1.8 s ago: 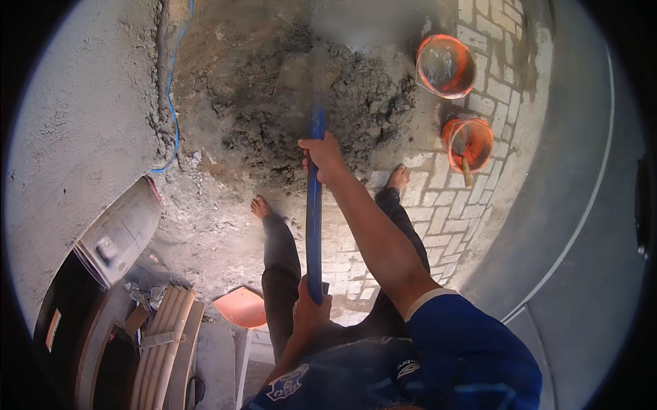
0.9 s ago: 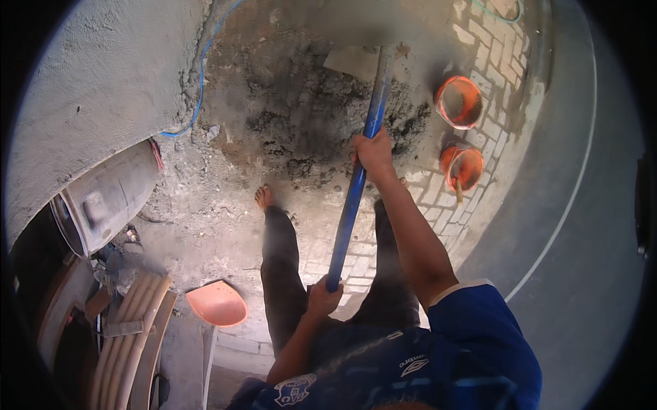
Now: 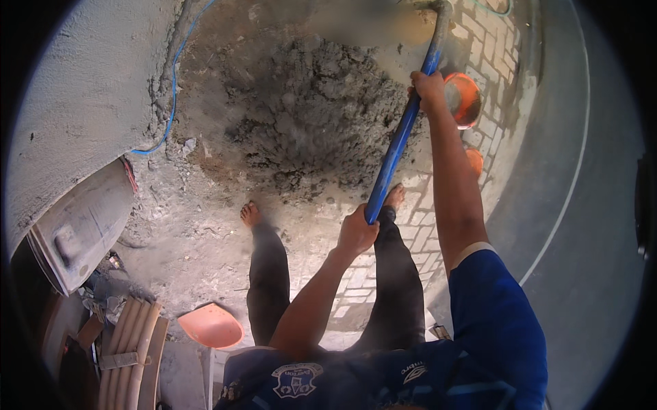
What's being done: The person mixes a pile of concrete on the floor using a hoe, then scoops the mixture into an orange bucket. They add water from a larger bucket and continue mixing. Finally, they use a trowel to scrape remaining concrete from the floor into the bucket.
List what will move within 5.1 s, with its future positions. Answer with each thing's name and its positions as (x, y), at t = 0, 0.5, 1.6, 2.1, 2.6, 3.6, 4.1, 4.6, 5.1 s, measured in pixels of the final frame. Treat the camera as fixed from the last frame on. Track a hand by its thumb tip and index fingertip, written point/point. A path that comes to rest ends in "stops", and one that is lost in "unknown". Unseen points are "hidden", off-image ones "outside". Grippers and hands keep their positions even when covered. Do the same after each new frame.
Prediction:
hoe with blue handle: (423, 80) (382, 100) (350, 140) (336, 165) (320, 110) (431, 172) (433, 153) (368, 115) (407, 175)
left hand: (377, 221)/(369, 208) (299, 241)/(298, 229) (330, 295)/(326, 283) (358, 320)/(356, 311) (362, 269)/(359, 261) (338, 255)/(339, 251) (345, 239)/(346, 232) (230, 261)/(232, 251) (276, 248)/(278, 244)
right hand: (412, 72)/(419, 74) (364, 104)/(375, 107) (335, 165)/(349, 153) (330, 196)/(341, 182) (313, 134)/(328, 117) (415, 175)/(423, 179) (416, 156)/(427, 161) (336, 118)/(347, 123) (384, 174)/(395, 176)

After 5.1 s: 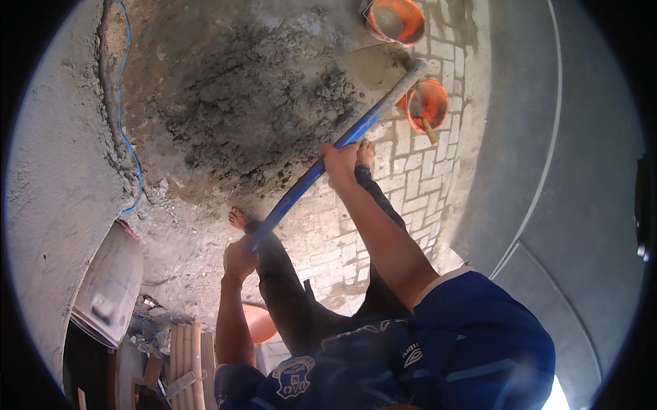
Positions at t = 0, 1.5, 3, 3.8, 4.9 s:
hoe with blue handle: (349, 137) (343, 128) (278, 149) (327, 79) (265, 163)
left hand: (252, 246)/(253, 242) (210, 194)/(215, 187) (287, 283)/(283, 278) (342, 236)/(332, 227) (286, 313)/(279, 313)
right hand: (324, 146)/(340, 142) (330, 119)/(335, 126) (260, 175)/(273, 164) (311, 106)/(320, 96) (247, 216)/(260, 195)

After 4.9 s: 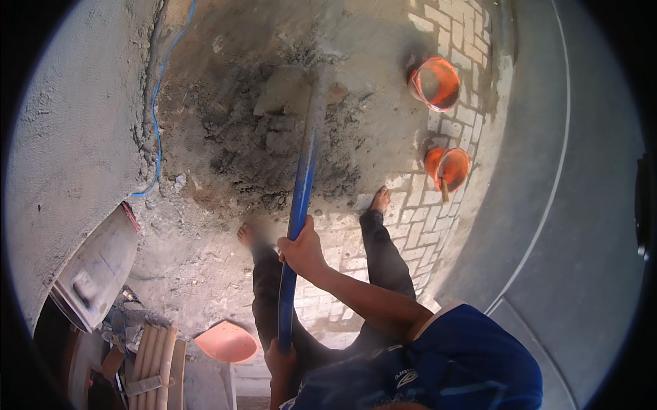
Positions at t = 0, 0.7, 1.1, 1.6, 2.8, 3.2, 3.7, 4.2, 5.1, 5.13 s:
hoe with blue handle: (302, 190) (329, 51) (303, 167) (258, 122) (314, 139) (280, 106) (314, 192) (325, 245) (237, 159) (242, 161)
left hand: (290, 339)/(282, 338) (300, 172)/(294, 165) (312, 302)/(304, 299) (309, 234)/(302, 230) (349, 262)/(344, 260) (353, 228)/(347, 226) (346, 321)/(340, 315) (319, 371)/(315, 364) (364, 198)/(369, 204) (371, 202)/(375, 206)
right hand: (283, 237)/(296, 219) (316, 58)/(323, 59) (295, 194)/(306, 183) (254, 149)/(261, 128) (306, 181)/(314, 162) (283, 121)/(293, 109) (309, 220)/(317, 208) (308, 285)/(319, 270) (250, 163)/(257, 149) (254, 165)/(261, 151)

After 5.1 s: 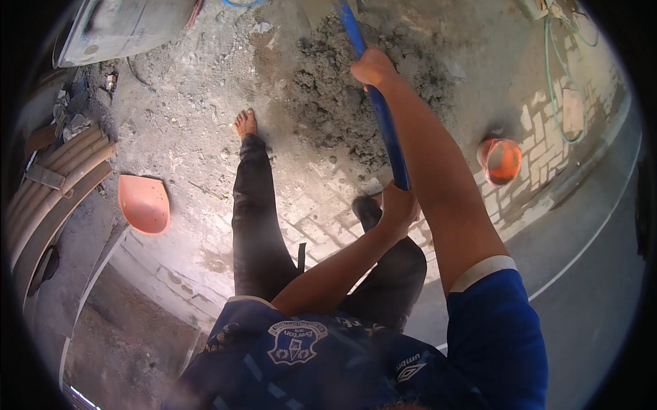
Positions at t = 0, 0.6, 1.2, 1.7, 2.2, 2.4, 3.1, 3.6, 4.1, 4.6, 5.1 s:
hoe with blue handle: (360, 51) (399, 117) (366, 163) (384, 132) (368, 127) (404, 147) (470, 114) (347, 148) (506, 90) (390, 104) (426, 88)
left hand: (422, 179)/(418, 186) (360, 295)/(355, 287) (193, 224)/(196, 220) (223, 207)/(224, 202) (206, 226)/(204, 223) (227, 218)/(228, 217) (335, 159)/(337, 147) (182, 219)/(187, 213) (400, 138)/(400, 129) (237, 205)/(237, 195) (276, 175)/(279, 163)
right hand: (358, 66)/(369, 65) (378, 130)/(387, 130) (349, 146)/(353, 151) (372, 124)/(373, 128) (346, 126)/(351, 129) (386, 135)/(394, 141) (445, 109)/(446, 109) (315, 137)/(332, 143) (490, 83)/(490, 88) (365, 101)/(376, 107) (404, 80)/(418, 88)

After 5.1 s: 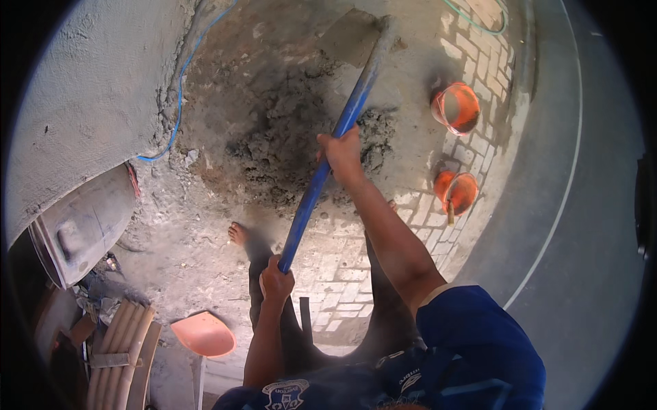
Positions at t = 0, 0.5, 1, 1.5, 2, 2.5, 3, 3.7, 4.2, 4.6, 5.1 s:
hoe with blue handle: (346, 121) (327, 96) (309, 231) (322, 220) (425, 131) (418, 133) (331, 199) (303, 216) (417, 202) (383, 193) (285, 215)
left hand: (286, 269)/(281, 259) (300, 257)/(295, 248) (264, 354)/(261, 348) (248, 341)/(246, 334) (371, 248)/(366, 242) (367, 259)/(361, 251) (217, 322)/(216, 315) (217, 334)/(217, 333) (307, 262)/(310, 257) (265, 251)/(268, 244) (137, 322)/(135, 317)
right hand: (322, 135)/(339, 128) (319, 106)/(326, 106) (279, 257)/(296, 247) (297, 236)/(314, 228) (407, 139)/(418, 137) (410, 142)/(413, 144) (308, 201)/(323, 199) (278, 230)/(293, 224) (399, 203)/(401, 204) (368, 185)/(368, 187) (263, 211)/(266, 216)

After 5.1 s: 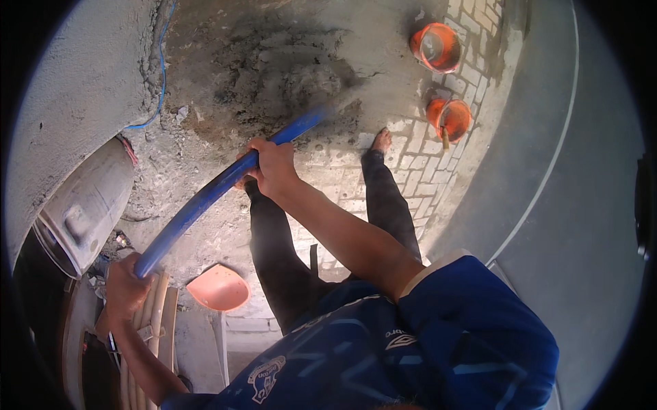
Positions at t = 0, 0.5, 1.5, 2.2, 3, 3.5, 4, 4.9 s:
hoe with blue handle: (275, 141) (284, 151) (306, 99) (312, 192) (321, 120) (371, 155) (350, 147) (293, 193)
left hand: (149, 275)/(147, 271) (241, 286)/(237, 282) (323, 258)/(317, 252) (285, 331)/(285, 327) (314, 266)/(310, 258) (289, 275)/(286, 270) (230, 165)/(232, 159) (214, 280)/(213, 275)
right hand: (255, 142)/(258, 147) (264, 164)/(274, 162) (285, 127)/(293, 113) (285, 217)/(297, 202) (308, 134)/(313, 132) (349, 164)/(361, 160) (337, 135)/(338, 135) (251, 215)/(261, 211)

